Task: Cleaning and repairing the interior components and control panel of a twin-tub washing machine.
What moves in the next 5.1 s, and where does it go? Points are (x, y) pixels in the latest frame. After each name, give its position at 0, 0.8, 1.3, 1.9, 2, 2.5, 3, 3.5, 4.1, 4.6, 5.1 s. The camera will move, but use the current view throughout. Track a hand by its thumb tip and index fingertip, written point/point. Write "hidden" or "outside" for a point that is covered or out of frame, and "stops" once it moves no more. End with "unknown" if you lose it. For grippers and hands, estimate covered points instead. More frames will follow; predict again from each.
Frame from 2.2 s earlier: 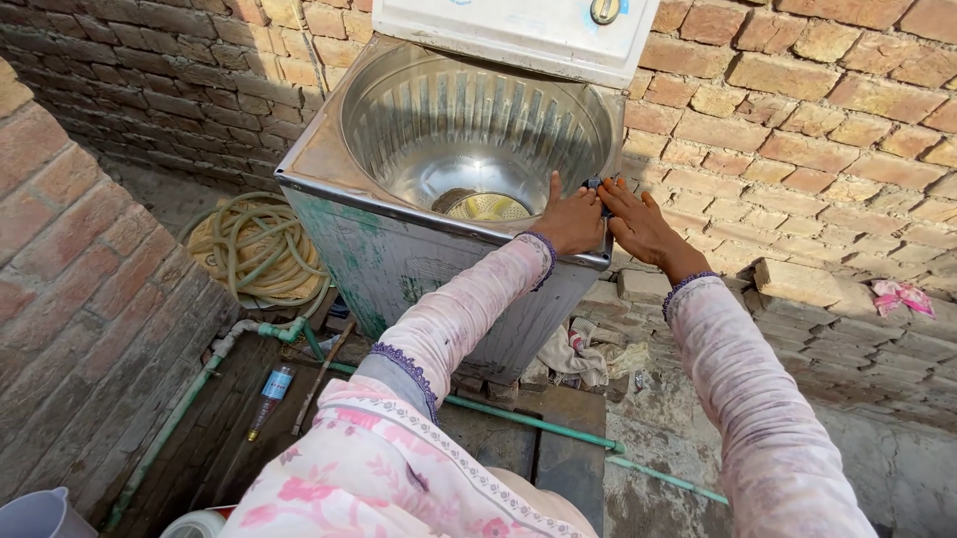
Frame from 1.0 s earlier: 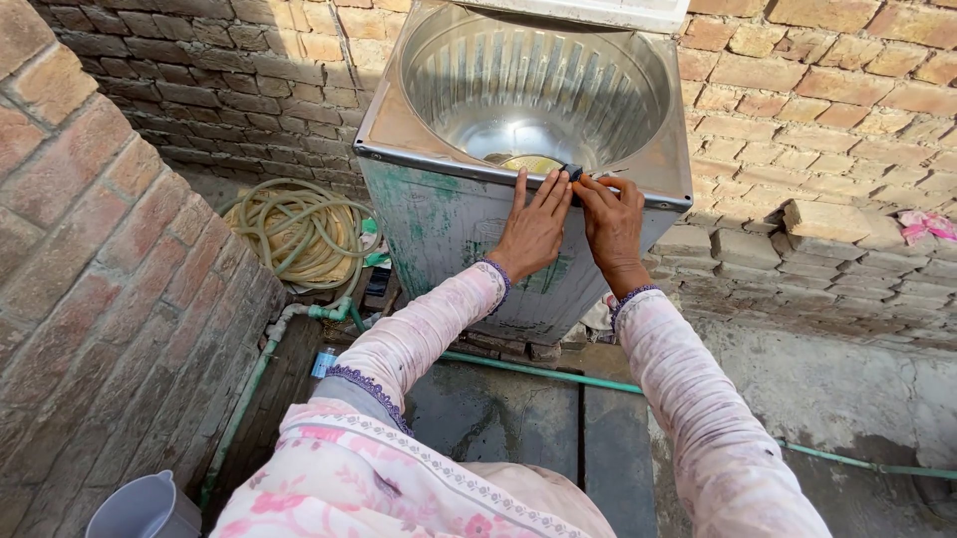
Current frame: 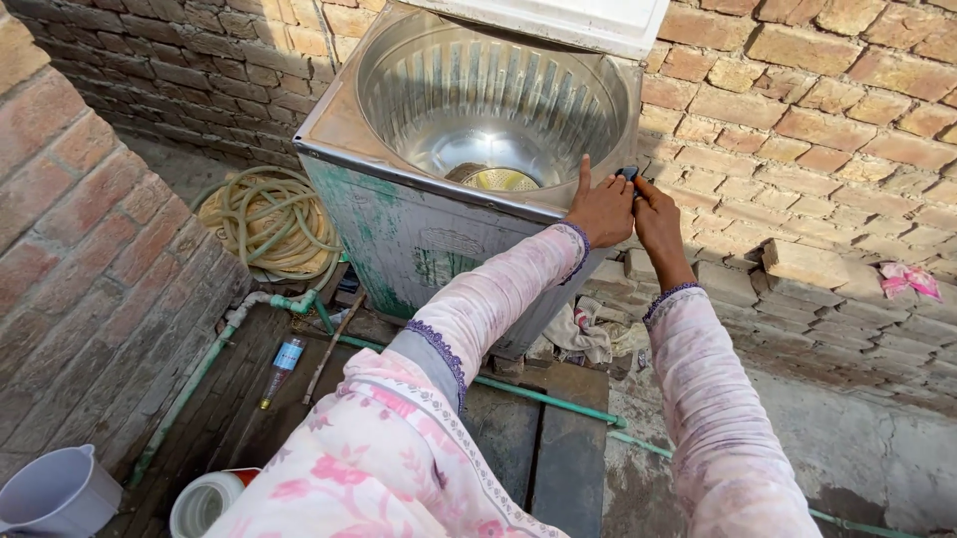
small dark patterned cloth: (628, 175) (553, 199) (423, 165) (311, 130) (296, 124) (323, 127) (352, 91) (369, 65) (337, 83) (313, 111) (341, 93)
left hand: (625, 209)/(626, 181) (541, 258)/(546, 211) (425, 226)/(424, 177) (334, 189)/(318, 141) (316, 180)/(301, 132) (317, 164)/(309, 121) (351, 118)/(358, 90) (373, 86)/(386, 69) (350, 112)/(360, 94) (337, 169)/(324, 119) (346, 130)/(346, 95)
right hand: (643, 196)/(636, 174) (566, 221)/(560, 204) (439, 186)/(426, 167) (330, 151)/(313, 129) (316, 144)/(300, 123) (344, 162)/(337, 125) (352, 125)/(359, 95) (365, 105)/(374, 75) (340, 113)/(346, 111) (326, 134)/(328, 123) (333, 110)/(338, 101)

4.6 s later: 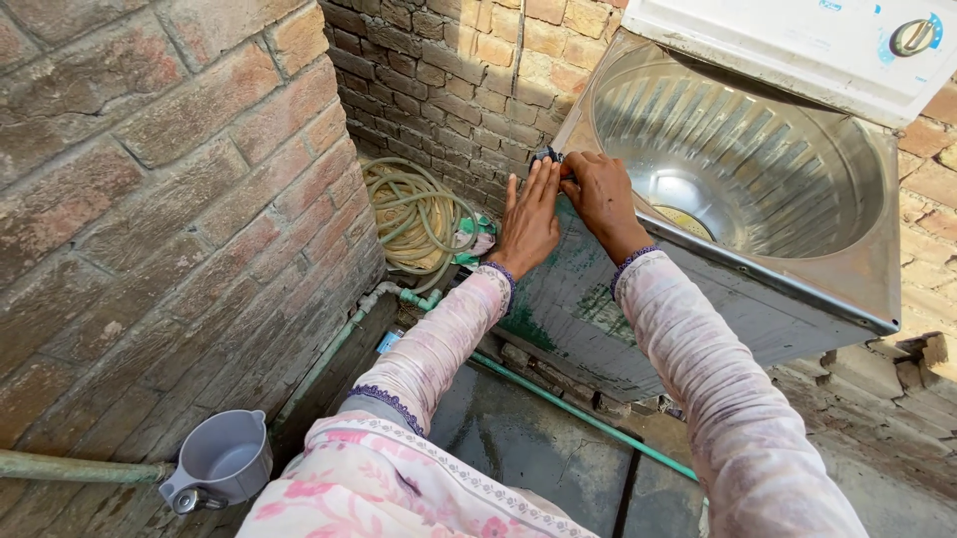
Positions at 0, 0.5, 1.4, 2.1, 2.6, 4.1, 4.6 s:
small dark patterned cloth: (549, 155) (570, 138) (588, 161) (589, 139) (607, 102) (631, 68) (643, 35)
left hand: (549, 216)/(555, 165) (560, 175)/(565, 137) (592, 190)/(585, 172) (586, 165)/(583, 142) (603, 124)/(606, 114) (620, 80)/(624, 85) (634, 39)/(646, 31)
right hand: (560, 184)/(566, 172) (566, 157)/(571, 148) (610, 196)/(597, 176) (598, 182)/(589, 154) (599, 140)/(601, 121) (630, 86)/(629, 82) (647, 43)/(652, 33)

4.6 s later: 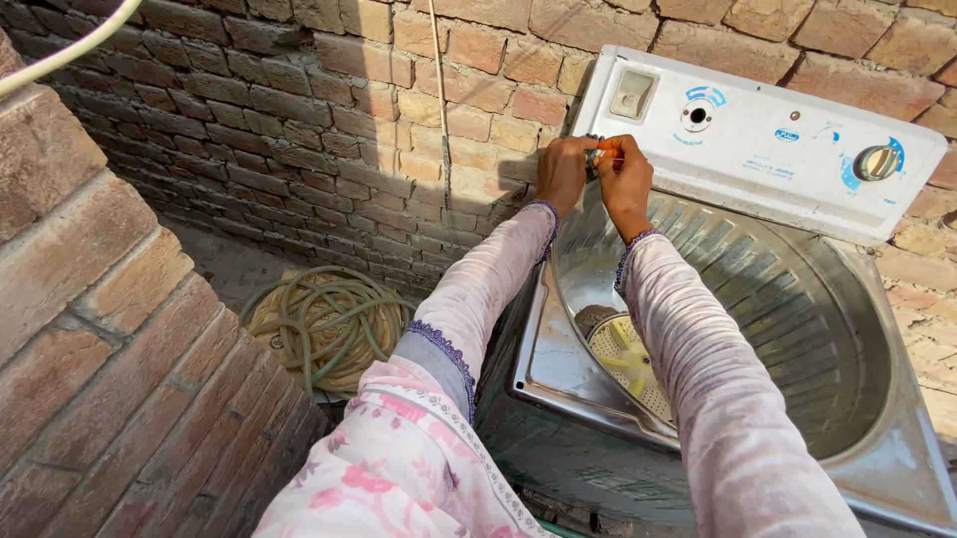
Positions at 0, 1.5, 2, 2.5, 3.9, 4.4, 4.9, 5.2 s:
small dark patterned cloth: (594, 149) (638, 111) (674, 117) (691, 83) (738, 115) (596, 141) (712, 163) (777, 178)
left hand: (583, 154)/(595, 144) (597, 167)/(611, 119) (642, 164)/(662, 122) (631, 138)/(660, 102) (677, 174)/(680, 143) (578, 183)/(564, 146) (666, 218)/(662, 173) (717, 227)/(726, 186)
right hand: (599, 160)/(603, 149) (634, 151)/(623, 121) (677, 112)/(671, 90) (679, 91)/(675, 83) (691, 132)/(684, 127) (578, 141)/(573, 140) (691, 175)/(677, 166) (751, 189)/(743, 178)

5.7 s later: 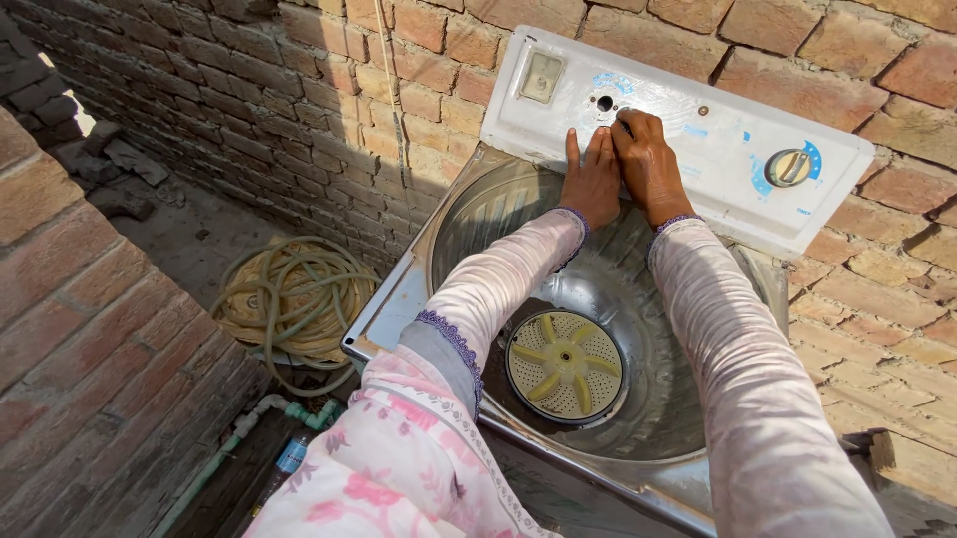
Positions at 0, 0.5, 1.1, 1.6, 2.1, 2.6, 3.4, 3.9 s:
small dark patterned cloth: (616, 120) (651, 127) (687, 245) (754, 468) (764, 518) stops
left hand: (611, 185)/(615, 144) (638, 183)/(648, 138) (655, 274)/(668, 237) (689, 424)/(713, 388) (689, 388)/(691, 327) (612, 347)/(598, 282) (581, 344)/(572, 284) (578, 350)/(569, 289)
right hand: (624, 146)/(616, 126) (664, 143)/(661, 118) (692, 247)/(685, 230) (747, 427)/(742, 415) (719, 402)/(729, 338) (641, 368)/(667, 310) (623, 361)/(650, 308) (615, 365)/(644, 313)

